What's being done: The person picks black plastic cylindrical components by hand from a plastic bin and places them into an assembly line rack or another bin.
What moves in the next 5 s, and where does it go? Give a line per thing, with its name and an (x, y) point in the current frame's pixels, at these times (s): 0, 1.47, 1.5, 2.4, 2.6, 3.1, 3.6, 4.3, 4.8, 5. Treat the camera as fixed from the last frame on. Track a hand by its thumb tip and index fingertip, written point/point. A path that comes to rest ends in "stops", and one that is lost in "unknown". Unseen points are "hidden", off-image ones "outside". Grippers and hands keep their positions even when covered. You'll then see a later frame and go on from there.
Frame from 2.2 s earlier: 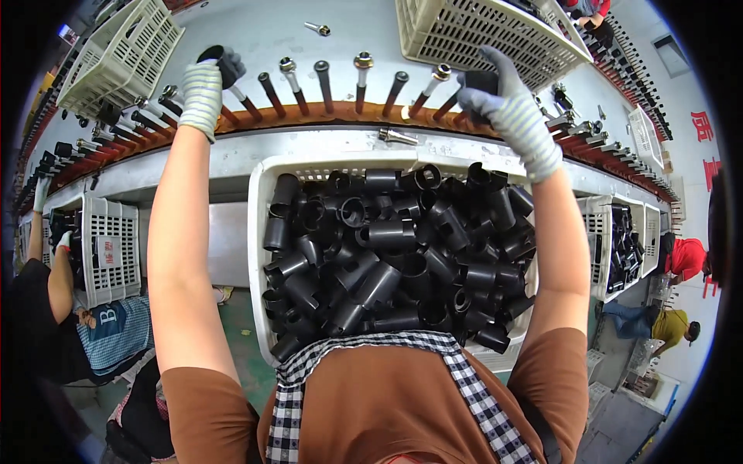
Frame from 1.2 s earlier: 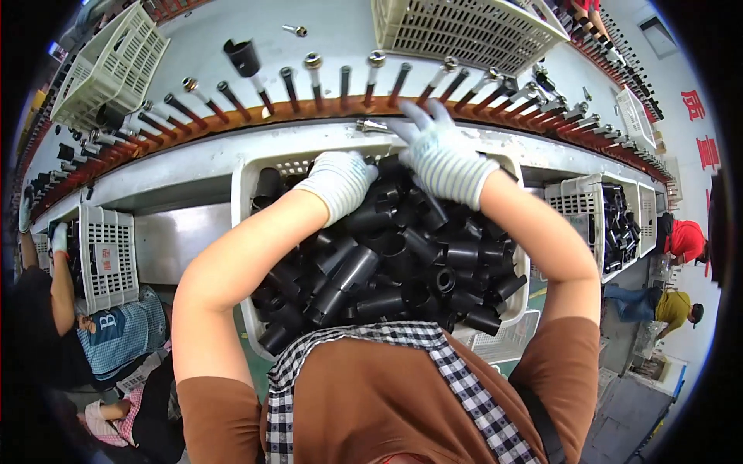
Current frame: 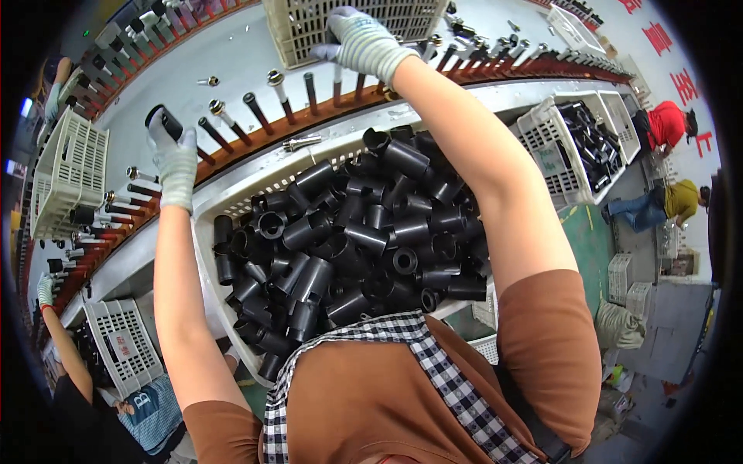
black plastic cylinder: (163, 121) (110, 179) (110, 179) hidden hidden hidden hidden hidden hidden hidden
black plastic cylinder: (334, 28) (171, 126) (171, 126) hidden hidden hidden hidden hidden hidden hidden
black plastic cylinder: hidden (335, 133) (327, 125) (173, 123) (173, 123) (173, 123) (173, 123) hidden hidden hidden
black plastic cylinder: hidden hidden hidden hidden hidden hidden (396, 16) (275, 66) (343, 45) (343, 45)
black plastic cylinder: hidden hidden hidden hidden hidden hidden (419, 163) (442, 35) (430, 37) (430, 37)
left hand: (186, 129)/(161, 113) (286, 168)/(275, 149) (275, 161)/(265, 141) (188, 99)/(186, 101) (155, 86)/(151, 81) (313, 252)/(308, 231) (393, 27)/(384, 23) (278, 89)/(251, 68) (441, 262)/(418, 228) (434, 254)/(413, 232)
right hand: (318, 47)/(335, 27) (389, 38)/(388, 29) (386, 36)/(385, 29) (338, 84)/(336, 59) (363, 195)/(344, 182) (396, 176)/(392, 154) (428, 171)/(408, 149) (412, 18)/(414, 18) (438, 28)/(430, 23) (435, 53)/(425, 49)

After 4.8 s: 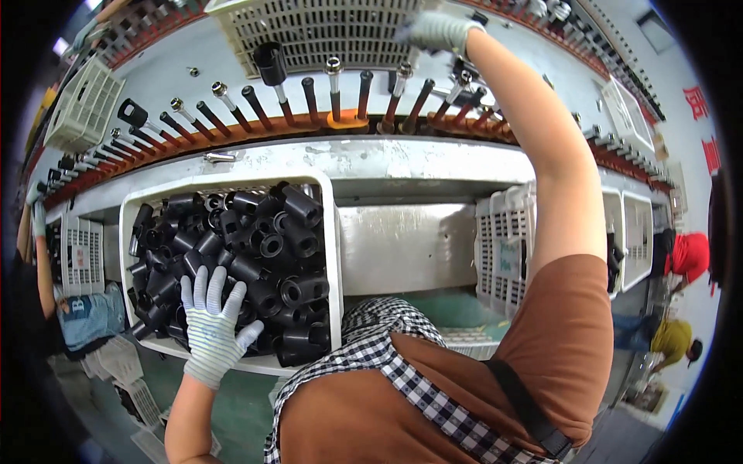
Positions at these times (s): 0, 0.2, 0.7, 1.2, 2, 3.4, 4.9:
black plastic cylinder: hidden hidden (377, 56) (340, 25) outside hidden hidden
black plastic cylinder: hidden hidden hidden hidden (147, 307) (106, 134) hidden
left hand: (259, 325)/(240, 284) (268, 313)/(243, 284) (275, 313)/(247, 284) (276, 303)/(247, 280) (164, 316)/(148, 316) (121, 136)/(101, 125) (213, 86)/(210, 83)
right hand: (405, 46)/(406, 39) (413, 79)/(409, 73) (371, 64)/(372, 61) outside/(315, 10) outside (147, 94)/(145, 90) (302, 80)/(309, 74)

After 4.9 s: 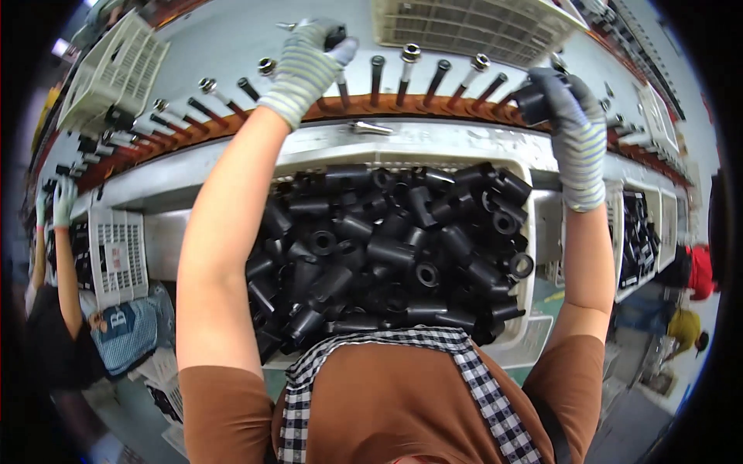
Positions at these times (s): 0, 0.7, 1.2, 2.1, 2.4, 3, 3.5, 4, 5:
black plastic cylinder: (333, 38) (209, 83) hidden hidden hidden hidden hidden hidden hidden
black plastic cylinder: (536, 100) (350, 38) hidden hidden hidden hidden hidden hidden hidden
black plastic cylinder: hidden hidden hidden hidden hidden hidden (357, 286) (258, 52) (134, 109)
black plastic cylinder: hidden hidden hidden hidden hidden (391, 176) (359, 187) (515, 124) (300, 58)
left hand: (356, 42)/(341, 38) (230, 199)/(219, 162) outside (261, 292)/(260, 274) (308, 245)/(308, 215) (372, 232)/(367, 195) (383, 328)/(386, 241) (265, 37)/(255, 38) (287, 216)/(284, 191)
right hand: (551, 84)/(535, 74) (338, 32)/(358, 31) (325, 186)/(312, 181) (355, 27)/(363, 20) (430, 145)/(434, 125) (402, 188)/(403, 148) (385, 195)/(361, 166) (542, 123)/(477, 74) (368, 217)/(351, 178)

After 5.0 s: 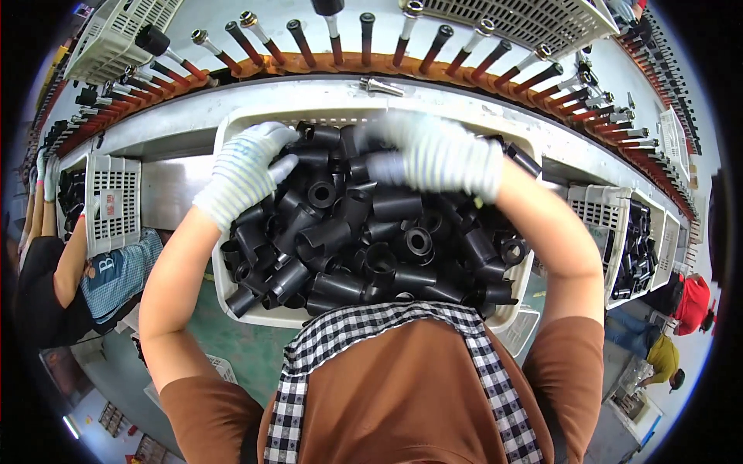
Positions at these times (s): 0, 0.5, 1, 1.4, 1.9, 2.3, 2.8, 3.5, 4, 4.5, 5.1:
black plastic cylinder: hidden hidden (336, 37) (313, 2) (155, 42) (155, 42) (155, 42) (155, 42) hidden hidden hidden
black plastic cylinder: hidden hidden hidden (565, 112) (493, 8) (74, 141) (74, 141) (74, 141) (74, 141) (74, 141) hidden
black plastic cylinder: hidden hidden hidden hidden (471, 64) (587, 52) (538, 54) stops
left hand: (291, 160)/(292, 135) (316, 158)/(306, 146) (348, 22)/(333, 21) outside (253, 49)/(236, 13) (236, 199)/(223, 170) (227, 238)/(214, 199) (326, 272)/(327, 219) (348, 157)/(335, 122) (299, 223)/(305, 187) (343, 333)/(365, 246)
right hand: (373, 170)/(362, 129) (526, 167)/(523, 139) (516, 176)/(506, 154) (538, 133)/(541, 122) (462, 22)/(466, 9) (588, 31)/(593, 28) (559, 65)/(582, 31) (424, 277)/(444, 237) (421, 187)/(447, 146) (432, 245)/(443, 204) (431, 201)/(427, 164)

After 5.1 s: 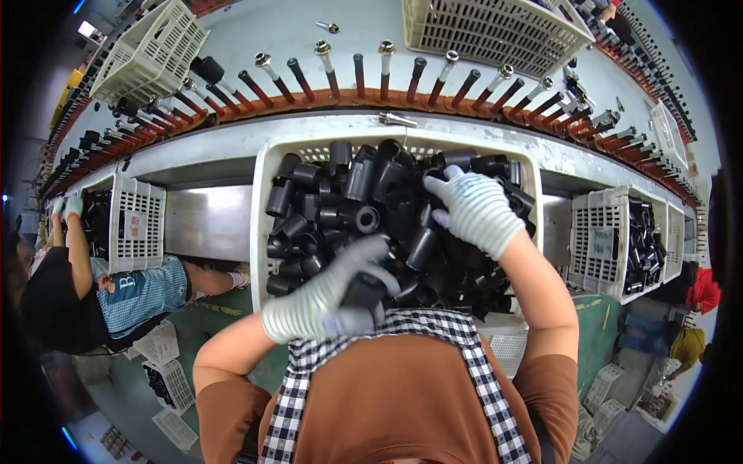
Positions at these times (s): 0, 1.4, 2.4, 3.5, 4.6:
black plastic cylinder: (366, 292) (198, 68) (198, 68) hidden hidden
black plastic cylinder: hidden hidden (467, 53) (305, 40) (305, 40)
black plastic cylinder: hidden hidden hidden (350, 169) (311, 38)
left hand: (372, 328)/(387, 250) (302, 176)/(299, 142) (315, 166)/(311, 150) (366, 191)/(356, 164) (331, 43)/(321, 38)
right hand: (442, 215)/(435, 183) (439, 42)/(464, 44) (461, 14)/(468, 18) (509, 229)/(517, 207) (526, 215)/(537, 207)

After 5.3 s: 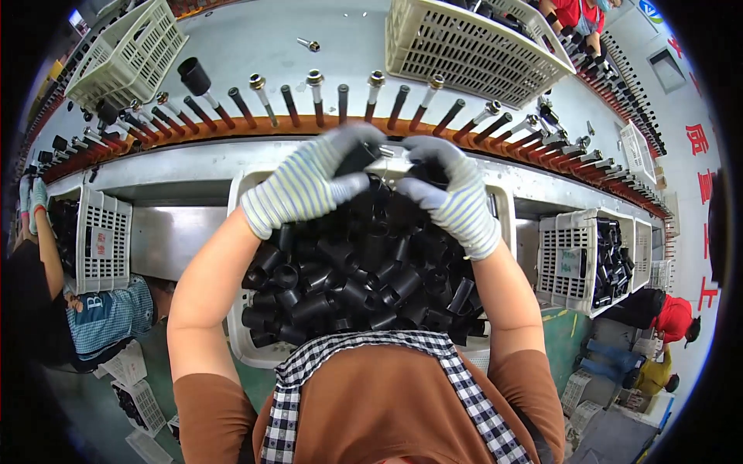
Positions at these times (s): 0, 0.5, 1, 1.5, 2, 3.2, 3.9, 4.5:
black plastic cylinder: (358, 157) (292, 54) (235, 64) (235, 64) hidden hidden hidden hidden
black plastic cylinder: hidden hidden (484, 168) (365, 55) (258, 62) (138, 114) (138, 114) hidden
black plastic cylinder: (427, 172) (463, 191) (450, 192) (542, 157) (462, 81) (295, 61) stops
black plastic cylinder: hidden hidden hidden hidden hidden (332, 250) (376, 51) (260, 50)
black plastic cylinder: hidden hidden hidden hidden hidden hidden (509, 229) (477, 82)
left hand: (367, 187)/(374, 139) (301, 61)/(282, 56) (414, 198)/(413, 134) (361, 68)/(339, 64) (270, 60)/(238, 57) (349, 255)/(340, 254) (392, 60)/(385, 55) (281, 48)/(277, 49)
right hand: (401, 183)/(412, 157) (436, 193)/(441, 176) (414, 191)/(427, 179) (550, 136)/(550, 131) (452, 67)/(458, 65) (463, 281)/(460, 259) (507, 241)/(510, 236) (463, 90)/(470, 89)

